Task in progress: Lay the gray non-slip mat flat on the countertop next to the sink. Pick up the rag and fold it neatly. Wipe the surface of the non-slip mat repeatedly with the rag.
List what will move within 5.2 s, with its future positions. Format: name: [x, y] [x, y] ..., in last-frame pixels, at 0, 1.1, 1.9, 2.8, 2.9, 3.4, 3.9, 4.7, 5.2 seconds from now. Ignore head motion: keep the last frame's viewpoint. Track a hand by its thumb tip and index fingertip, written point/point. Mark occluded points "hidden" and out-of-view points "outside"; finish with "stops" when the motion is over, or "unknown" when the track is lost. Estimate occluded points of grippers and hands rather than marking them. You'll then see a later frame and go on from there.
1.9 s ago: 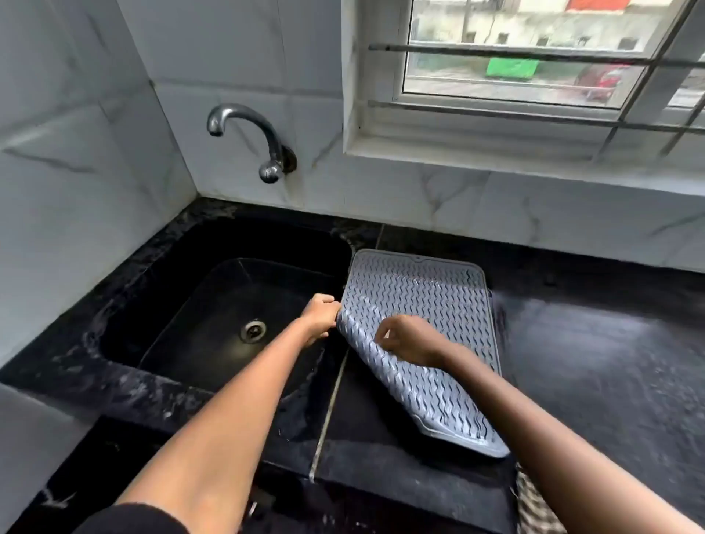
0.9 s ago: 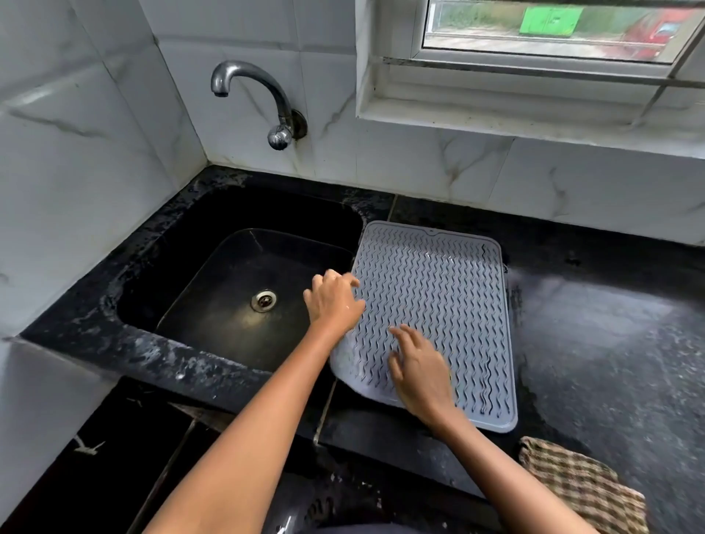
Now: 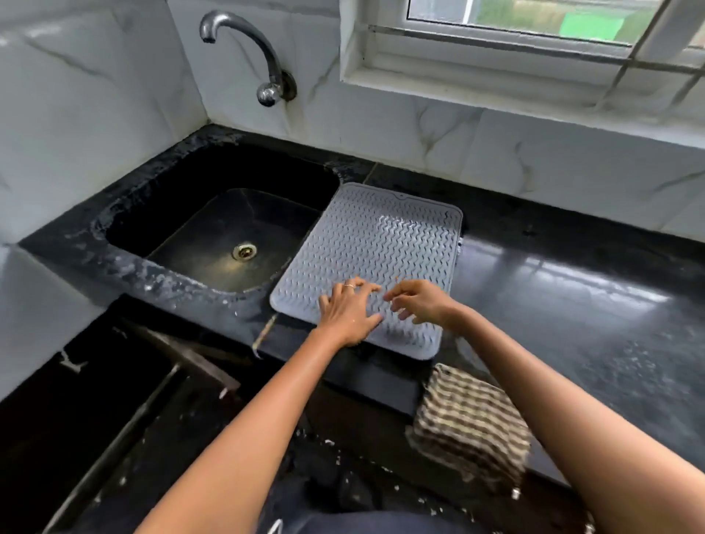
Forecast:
brown checkered rag: [471, 424] [451, 398] [457, 373] [446, 268] [452, 252] [408, 184] [444, 217] [414, 221] [473, 191]
left hand: [381, 313]/[379, 285] [466, 358]/[451, 352] [475, 374]/[457, 356] [401, 230]/[409, 244] [397, 229]/[396, 233] [386, 212]/[377, 194] [381, 213]/[374, 190] [383, 214]/[377, 191] [395, 211]/[397, 187]
right hand: [399, 305]/[386, 304] [495, 399]/[475, 384] [492, 340]/[489, 338] [446, 253]/[449, 244] [453, 229]/[454, 224] [418, 188]/[408, 160] [446, 208]/[428, 198] [426, 207]/[412, 198] [478, 194]/[478, 179]

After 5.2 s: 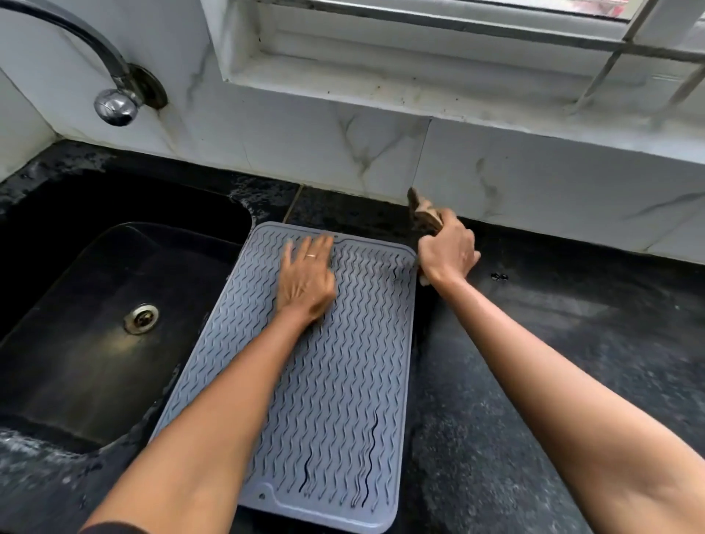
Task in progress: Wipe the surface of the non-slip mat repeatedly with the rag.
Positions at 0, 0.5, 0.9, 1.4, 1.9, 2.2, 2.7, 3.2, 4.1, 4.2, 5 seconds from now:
brown checkered rag: [427, 224] [468, 216] [392, 283] [392, 250] [374, 311] [376, 277] [374, 295] [361, 365] [357, 408] [356, 360] [330, 533]
left hand: [326, 267]/[326, 231] [357, 272]/[362, 241] [355, 270]/[362, 241] [358, 269]/[362, 243] [358, 277]/[362, 242] [356, 295]/[361, 268] [353, 301]/[356, 271] [339, 317]/[348, 280] [329, 365]/[328, 327] [322, 383]/[323, 344] [317, 411]/[310, 366]
right hand: [434, 241]/[431, 216] [459, 237]/[481, 209] [396, 295]/[392, 268] [405, 264]/[398, 237] [380, 327]/[377, 323] [384, 287]/[379, 268] [390, 297]/[384, 289] [378, 385]/[368, 386] [370, 415]/[361, 412] [377, 383]/[367, 358] outside/[342, 526]

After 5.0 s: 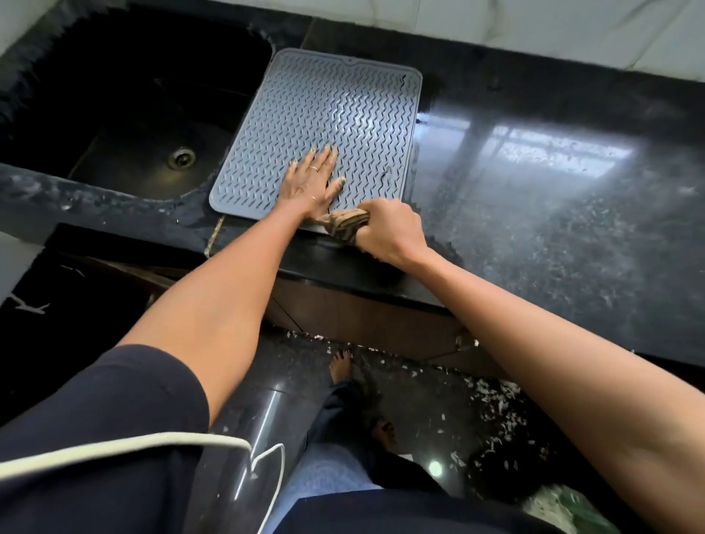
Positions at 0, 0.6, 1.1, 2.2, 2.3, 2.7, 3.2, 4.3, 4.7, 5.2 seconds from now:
brown checkered rag: [352, 225] [388, 35] [372, 99] [369, 61] [362, 68] [343, 136] [363, 84] [319, 179] [310, 203] [316, 226]
left hand: [339, 178]/[332, 150] [350, 81]/[353, 63] [348, 79]/[355, 58] [342, 93]/[347, 71] [338, 96]/[342, 73] [336, 94]/[343, 71] [321, 126]/[323, 103] [300, 156]/[302, 127] stops
right hand: [367, 232]/[361, 224] [401, 53]/[397, 28] [370, 109]/[360, 102] [382, 72]/[373, 59] [375, 77]/[366, 64] [350, 146]/[344, 142] [373, 100]/[365, 83] [322, 184]/[320, 181] [320, 208]/[317, 210] [329, 239]/[330, 235]

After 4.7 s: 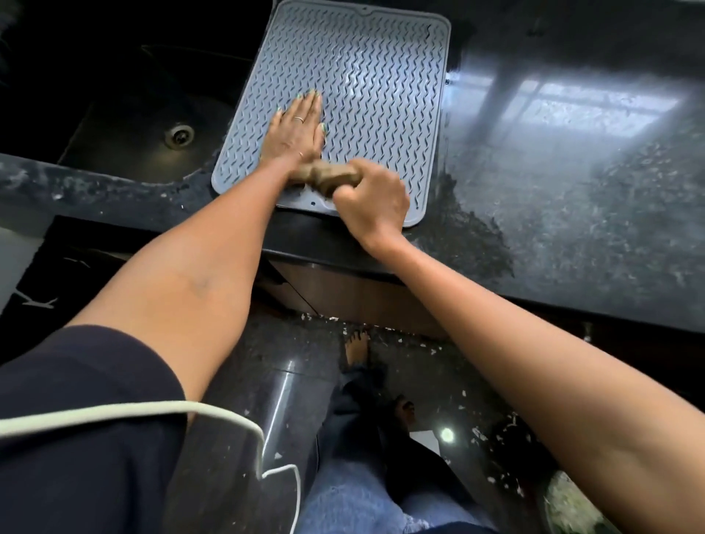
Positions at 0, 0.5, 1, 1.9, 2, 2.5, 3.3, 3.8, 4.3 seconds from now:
brown checkered rag: [334, 178] [340, 205] [389, 11] [339, 58] [334, 44] [339, 39] [328, 65] [313, 91] [292, 192]
left hand: [318, 123]/[314, 90] [318, 124]/[315, 92] [314, 54]/[316, 55] [322, 26]/[330, 0] [324, 29]/[329, 1] [324, 27]/outside [307, 73]/[306, 35] [305, 110]/[307, 80] [295, 113]/[296, 81]
right hand: [345, 184]/[342, 186] [356, 219]/[357, 215] [391, 23]/[399, 2] [341, 65]/[333, 66] [343, 36]/[335, 42] [344, 50]/[336, 49] [339, 77]/[330, 64] [323, 109]/[317, 98] [306, 208]/[300, 203]

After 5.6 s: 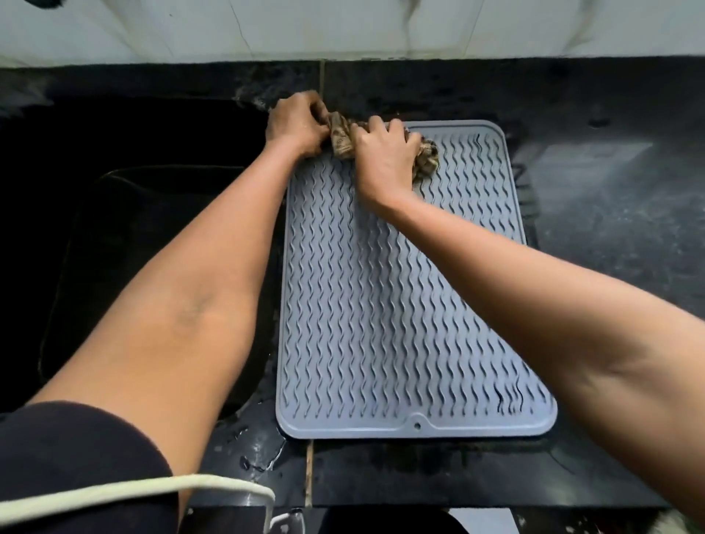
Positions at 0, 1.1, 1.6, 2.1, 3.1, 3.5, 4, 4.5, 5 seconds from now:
brown checkered rag: [369, 146] [350, 255] [355, 170] [356, 323] [366, 294] [362, 450] [333, 253] [327, 141] [306, 239]
left hand: [325, 123]/[326, 120] [348, 116]/[326, 124] [318, 156]/[337, 150] [323, 175]/[335, 155] [324, 259]/[329, 252] [338, 273]/[331, 299] [296, 215]/[306, 204] [281, 120]/[289, 117] [299, 124]/[306, 122]
right hand: [375, 150]/[360, 133] [355, 271]/[350, 258] [365, 183]/[357, 163] [362, 319]/[366, 327] [384, 305]/[362, 277] [377, 460]/[364, 445] [360, 263]/[340, 239] [342, 156]/[325, 134] [305, 234]/[303, 230]

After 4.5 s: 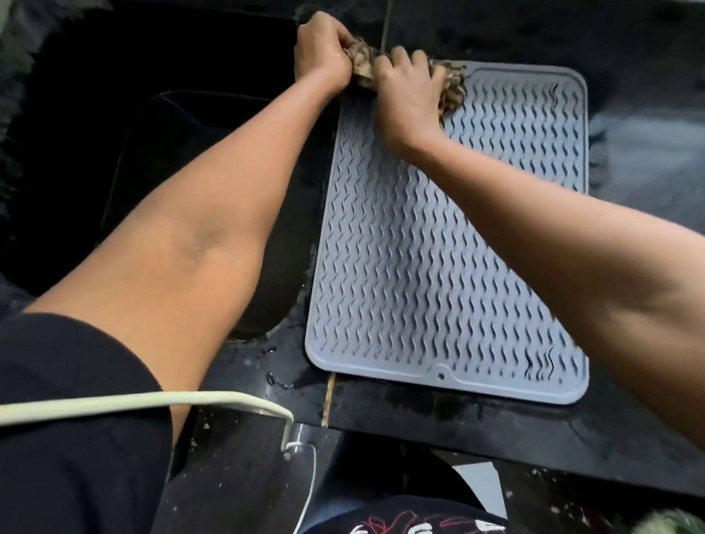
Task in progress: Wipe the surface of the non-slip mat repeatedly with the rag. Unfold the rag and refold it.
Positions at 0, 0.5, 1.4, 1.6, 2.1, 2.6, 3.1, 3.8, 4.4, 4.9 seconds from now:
brown checkered rag: [388, 74] [354, 175] [371, 157] [369, 209] [365, 267] [353, 373] [488, 186] [473, 161] [500, 132] [486, 147]
left hand: [343, 43]/[352, 42] [361, 50]/[369, 50] [366, 100]/[369, 91] [372, 130]/[364, 101] [384, 162]/[371, 120] [390, 167]/[375, 125] [486, 139]/[486, 149] [418, 141]/[469, 133] [467, 160]/[459, 122] outside
right hand: [401, 93]/[387, 66] [354, 169]/[351, 166] [375, 159]/[365, 135] [362, 217]/[351, 205] [364, 271]/[352, 253] [352, 372]/[357, 368] [522, 159]/[502, 152] [504, 161]/[494, 128] [514, 9]/[506, 9] [527, 20]/[538, 0]

